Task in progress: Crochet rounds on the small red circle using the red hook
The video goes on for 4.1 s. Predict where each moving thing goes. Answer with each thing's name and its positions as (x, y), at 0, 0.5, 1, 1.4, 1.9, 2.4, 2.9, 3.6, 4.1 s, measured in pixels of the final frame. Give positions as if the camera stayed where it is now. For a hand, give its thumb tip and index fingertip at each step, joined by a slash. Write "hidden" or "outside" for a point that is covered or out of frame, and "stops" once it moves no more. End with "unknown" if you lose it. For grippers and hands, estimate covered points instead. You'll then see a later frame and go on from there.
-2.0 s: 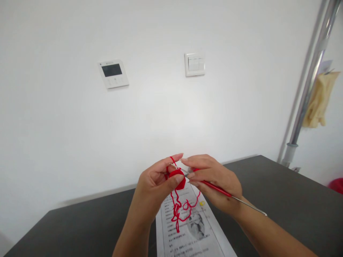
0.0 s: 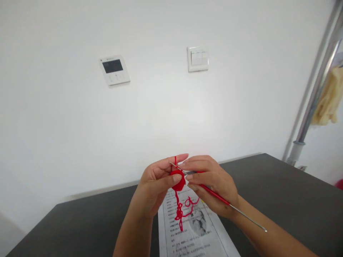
red-handled crochet hook: (212, 193) (217, 186) (213, 183) (213, 207) (219, 184) (217, 172) (222, 191) (217, 192) (218, 178)
small red crocheted circle: (178, 180) (176, 179) (171, 183) (166, 180) (159, 176) (162, 178) (176, 176) (181, 177) (182, 176)
left hand: (184, 174)/(186, 156) (185, 173)/(190, 157) (180, 177)/(186, 159) (174, 175)/(181, 154) (166, 169)/(177, 157) (170, 176)/(179, 164) (184, 169)/(183, 154) (189, 172)/(185, 154) (181, 168)/(181, 156)
right hand: (191, 182)/(184, 183) (192, 181)/(186, 181) (192, 183)/(186, 181) (191, 194)/(182, 195) (195, 183)/(190, 185) (201, 173)/(199, 174) (194, 183)/(194, 184) (191, 181)/(187, 182) (194, 175)/(193, 173)

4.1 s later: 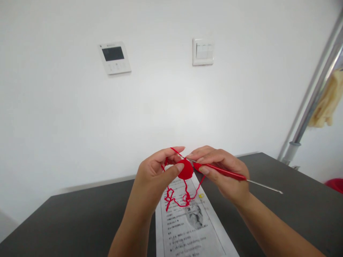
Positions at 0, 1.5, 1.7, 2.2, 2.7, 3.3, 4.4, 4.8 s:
red-handled crochet hook: (224, 172) (222, 174) (222, 170) (230, 170) (225, 181) (219, 179) (219, 182) (215, 182)
small red crocheted circle: (185, 169) (179, 173) (180, 174) (181, 175) (180, 169) (183, 165) (186, 170) (191, 167)
left hand: (185, 161)/(184, 149) (179, 165)/(182, 153) (179, 166)/(182, 153) (180, 167)/(183, 157) (175, 163)/(182, 156) (182, 158)/(177, 146) (188, 163)/(186, 149) (193, 161)/(190, 148)
right hand: (198, 169)/(198, 166) (199, 173)/(197, 170) (202, 172)/(200, 169) (203, 171)/(202, 175) (198, 175)/(196, 180) (192, 172)/(191, 170) (193, 174)/(191, 173) unknown

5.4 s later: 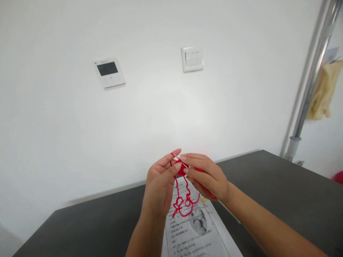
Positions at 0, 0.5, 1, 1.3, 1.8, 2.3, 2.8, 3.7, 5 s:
red-handled crochet hook: (205, 188) (199, 185) (204, 181) (211, 168) (206, 184) (214, 180) (206, 178) (209, 188) (224, 177)
small red crocheted circle: (181, 168) (175, 168) (173, 162) (175, 166) (174, 177) (175, 173) (173, 170) (169, 181) (165, 176)
left hand: (183, 163)/(179, 151) (173, 164)/(173, 149) (170, 161)/(175, 153) (173, 163)/(177, 156) (179, 174)/(183, 166) (178, 166)/(178, 155) (173, 165)/(173, 152) (177, 173)/(181, 156) (170, 177)/(179, 167)
right hand: (189, 178)/(181, 174) (182, 173)/(176, 171) (187, 174)/(180, 175) (190, 168)/(186, 171) (186, 181)/(177, 179) (191, 176)/(184, 177) (186, 171)/(180, 173) (186, 183)/(181, 183) (201, 183)/(195, 183)

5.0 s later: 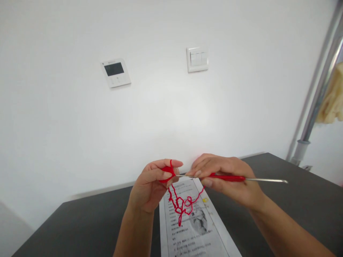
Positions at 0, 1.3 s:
red-handled crochet hook: (226, 178) (218, 156)
small red crocheted circle: (168, 174) (184, 171)
left hand: (172, 176)/(181, 166) (187, 164)/(184, 168)
right hand: (203, 182)/(197, 182) (204, 150)/(201, 147)

